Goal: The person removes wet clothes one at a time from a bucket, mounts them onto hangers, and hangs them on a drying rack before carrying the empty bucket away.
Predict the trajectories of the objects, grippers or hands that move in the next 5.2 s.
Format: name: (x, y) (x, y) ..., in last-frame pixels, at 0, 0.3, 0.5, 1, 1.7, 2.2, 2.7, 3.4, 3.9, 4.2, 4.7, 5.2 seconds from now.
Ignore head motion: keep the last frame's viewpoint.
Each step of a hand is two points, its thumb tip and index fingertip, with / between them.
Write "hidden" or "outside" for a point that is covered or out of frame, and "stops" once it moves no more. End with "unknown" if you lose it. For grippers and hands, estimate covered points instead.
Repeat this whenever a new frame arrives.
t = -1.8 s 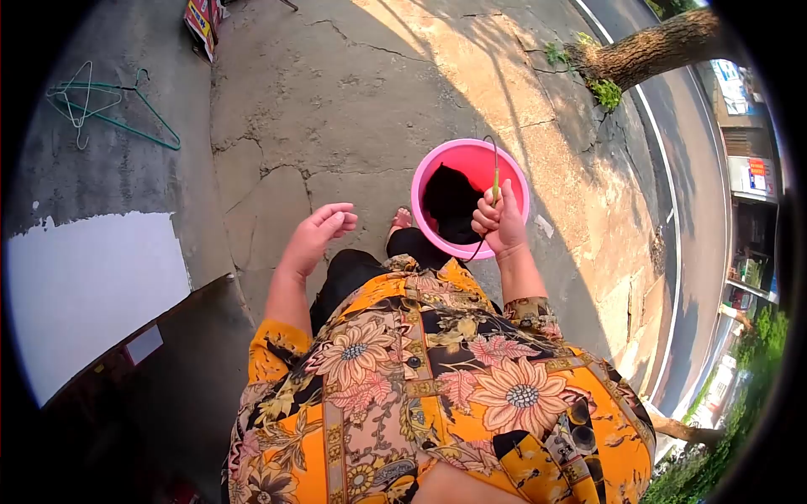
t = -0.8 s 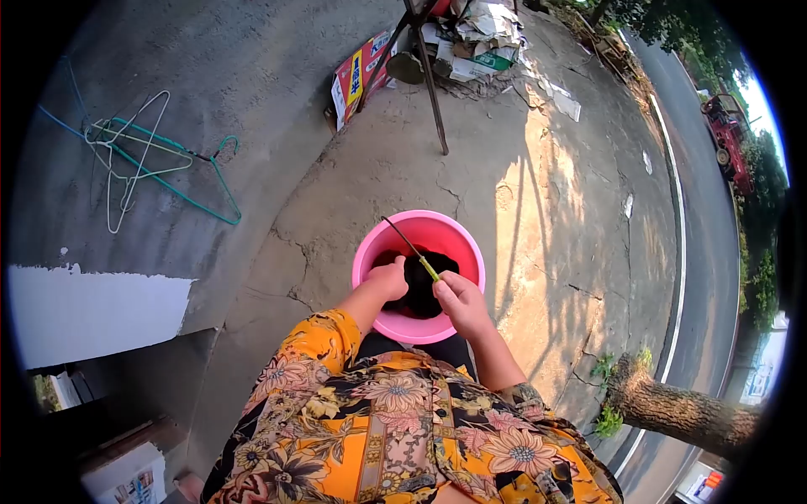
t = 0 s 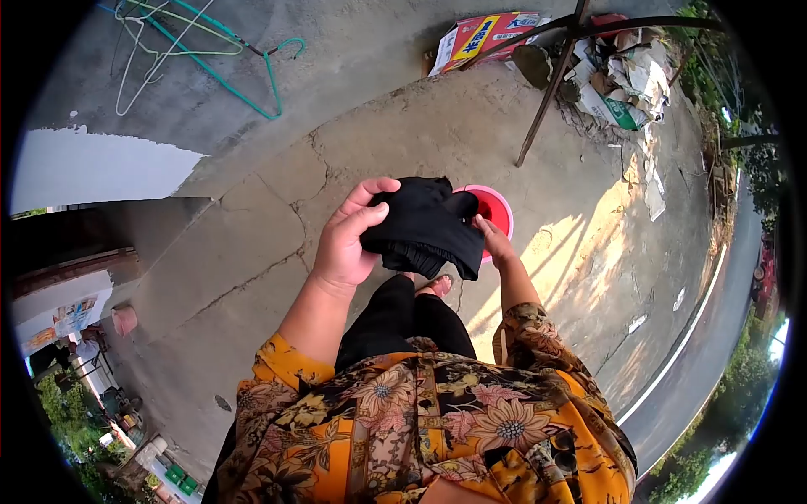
black strappy garment: (422, 227) (438, 180) (474, 188) (595, 198) (652, 170) (666, 162) (668, 162) (646, 146) (659, 180) (638, 189) (644, 204) (650, 206)
silver wire hanger with rusty hook: hidden hidden hidden hidden (718, 69) (725, 69) hidden (675, 119) (693, 66) (714, 83) (700, 104) (701, 106)
left hand: (379, 209)/(393, 183) (401, 148)/(416, 128) (410, 127)/(429, 114) (589, 185)/(591, 155) (648, 136)/(632, 126) (664, 137)/(652, 129) (665, 133)/(650, 121) (656, 163)/(646, 137) (489, 179)/(486, 177) (522, 152)/(528, 165) (521, 158)/(521, 159) (534, 154)/(532, 154)
right hand: (479, 213)/(470, 219) (472, 222)/(489, 182) (544, 188)/(532, 181) (632, 140)/(614, 156) (734, 83)/(730, 81) (735, 81)/(736, 87) unknown

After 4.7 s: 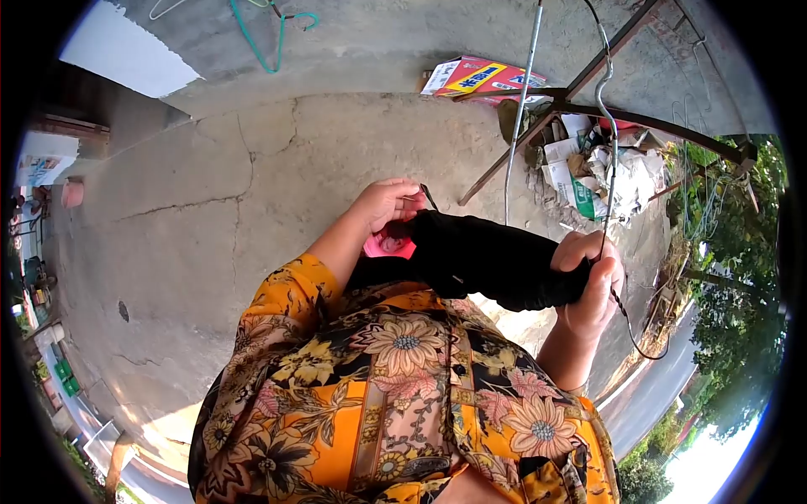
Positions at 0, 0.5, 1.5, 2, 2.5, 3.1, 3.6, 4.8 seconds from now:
black strappy garment: (492, 261) (496, 264) (470, 260) (432, 264) (362, 270) (360, 261) (374, 249) (401, 218)
silver wire hanger with rusty hook: (565, 176) (559, 177) (523, 173) (462, 193) (422, 243) (414, 245) (412, 244) (429, 204)
left hand: (415, 187)/(419, 188) (430, 188)/(430, 187) (387, 201)/(391, 195) (360, 190)/(362, 187) (299, 195)/(305, 188) (296, 193)/(301, 183) (313, 190)/(318, 180) (344, 171)/(380, 151)
right hand: (613, 268)/(568, 264) (610, 272)/(566, 271) (581, 283)/(547, 276) (544, 262)/(523, 269) (461, 246)/(474, 269) (454, 254)/(464, 278) (450, 253)/(456, 276) (445, 218)/(451, 230)

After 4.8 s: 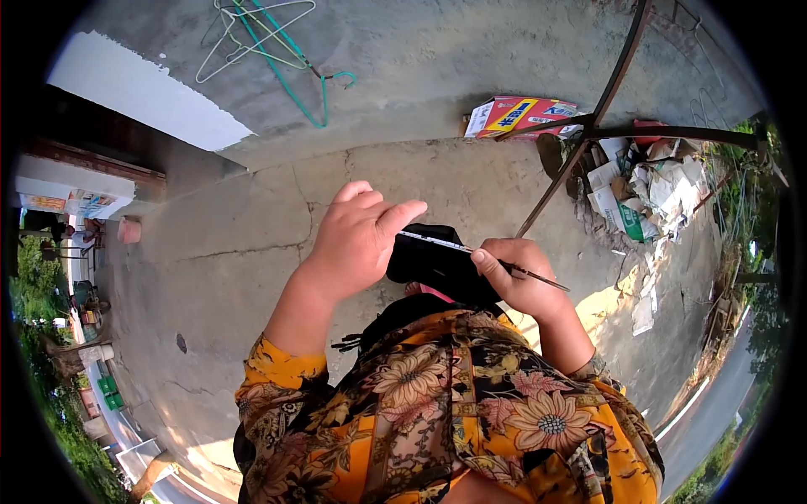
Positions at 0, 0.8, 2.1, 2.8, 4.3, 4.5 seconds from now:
black strappy garment: (438, 262) (468, 254) (474, 231) (469, 236) (449, 248) (448, 250)
silver wire hanger with rusty hook: (460, 248) (484, 227) (458, 170) (470, 174) (459, 195) (455, 197)
left hand: (388, 225)/(414, 208) (437, 242)/(449, 238) (474, 225)/(475, 208) (462, 240)/(468, 216) (444, 261)/(451, 222) (442, 264)/(447, 224)
right hand: (475, 259)/(484, 269) (519, 238)/(496, 211) (532, 210)/(532, 177) (507, 212)/(507, 217) (485, 224)/(487, 221) (488, 227)/(487, 236)

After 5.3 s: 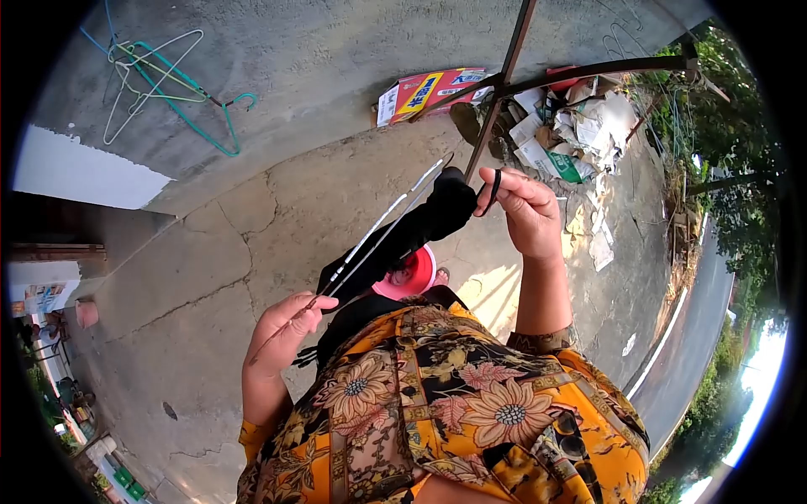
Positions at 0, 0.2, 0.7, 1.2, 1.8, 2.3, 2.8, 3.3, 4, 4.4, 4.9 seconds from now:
black strappy garment: (406, 236) (397, 245) (389, 259) (380, 261) (438, 243) (543, 230) (580, 158) (548, 126) (572, 156) stops
silver wire hanger with rusty hook: (353, 258) (364, 272) (358, 277) (368, 285) (459, 247) (645, 196) (641, 119) (624, 108) stops
light blue wire hanger: hidden hidden hidden hidden hidden hidden (697, 106) (697, 106) (697, 108) (688, 167) (542, 274)
left hand: (314, 313)/(329, 303) (321, 326)/(339, 320) (313, 316)/(330, 327) (330, 314)/(342, 324) (455, 263)/(473, 237) (486, 198)/(486, 186) (499, 230)/(498, 222) (493, 232)/(490, 224) (500, 234)/(497, 228) (482, 232)/(481, 226) (381, 256)/(380, 258)
right hand: (497, 194)/(483, 175) (494, 187)/(484, 168) (486, 223)/(476, 205) (458, 254)/(449, 238) (537, 259)/(541, 261) (699, 201)/(695, 213) (688, 124)/(681, 126) (671, 108)/(666, 101) (688, 111)/(688, 119) (679, 194)/(675, 210) (546, 275)/(546, 287)

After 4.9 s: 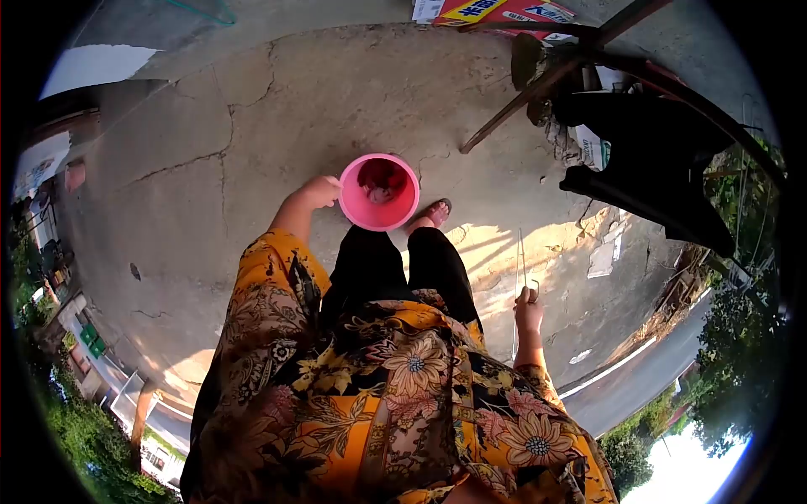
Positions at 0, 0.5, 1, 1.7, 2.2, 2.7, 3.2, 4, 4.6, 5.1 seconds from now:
light blue wire hanger: (522, 287) (427, 253) (427, 243) (429, 241) (361, 151) (433, 104) hidden (219, 238) (434, 149) (497, 238)
red underwear: (381, 176) (381, 176) (388, 177) (391, 179) (368, 190) (393, 152) (390, 241) (252, 221) (313, 199) (305, 189)
left hand: (342, 190)/(343, 190) (372, 186)/(372, 185) (378, 179)/(376, 179) (382, 187)/(383, 184) (337, 201)/(362, 191) (259, 165)/(272, 168) (326, 196)/(342, 162) (216, 209)/(231, 175) (225, 202)/(220, 196) (205, 173)/(212, 170)
right hand: (526, 287)/(521, 298) (419, 267)/(421, 269) (425, 256)/(427, 259) (428, 255)/(428, 259) (397, 180)/(389, 177) (532, 118)/(500, 90) (606, 447)/(529, 345) (299, 231)/(314, 215) (499, 132)/(494, 124) (479, 194)/(482, 173)

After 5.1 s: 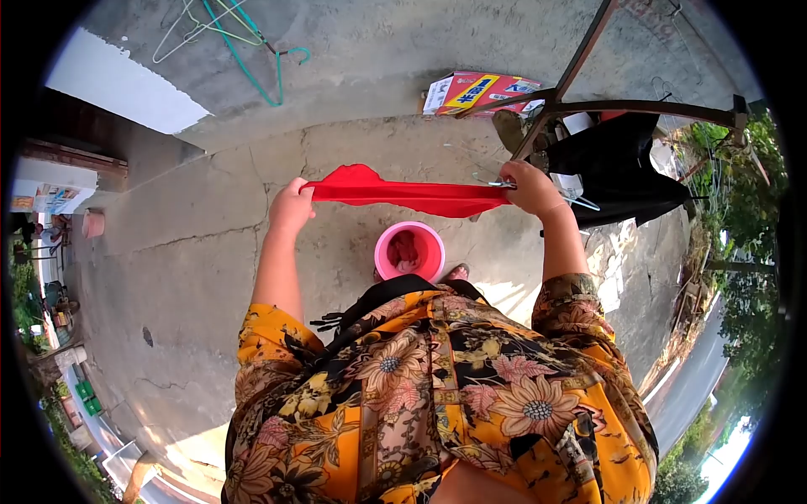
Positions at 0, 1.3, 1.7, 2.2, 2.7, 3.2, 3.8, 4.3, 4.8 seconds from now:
light blue wire hanger: (530, 192) (462, 196) (473, 192) (446, 187) (564, 272) (671, 286) (735, 227) (727, 174) (724, 158)
red underwear: (403, 193) (421, 206) (439, 214) (439, 204) (546, 295) (660, 301) (720, 246) (714, 190) (709, 165)
left hand: (309, 188)/(310, 191) (370, 161)/(369, 157) (385, 180)/(386, 179) (346, 183)/(348, 186) (494, 234)/(502, 229) (556, 213)/(556, 207) (528, 208)/(525, 203) (533, 180)/(527, 175) (557, 194)/(552, 187)
right hand: (510, 190)/(509, 177) (489, 210)/(479, 196) (506, 203)/(504, 184) (536, 218)/(529, 196) (595, 321)/(590, 325) (670, 313)/(665, 318) (740, 254)/(736, 259) (741, 208)/(741, 209) (734, 181)/(734, 178)

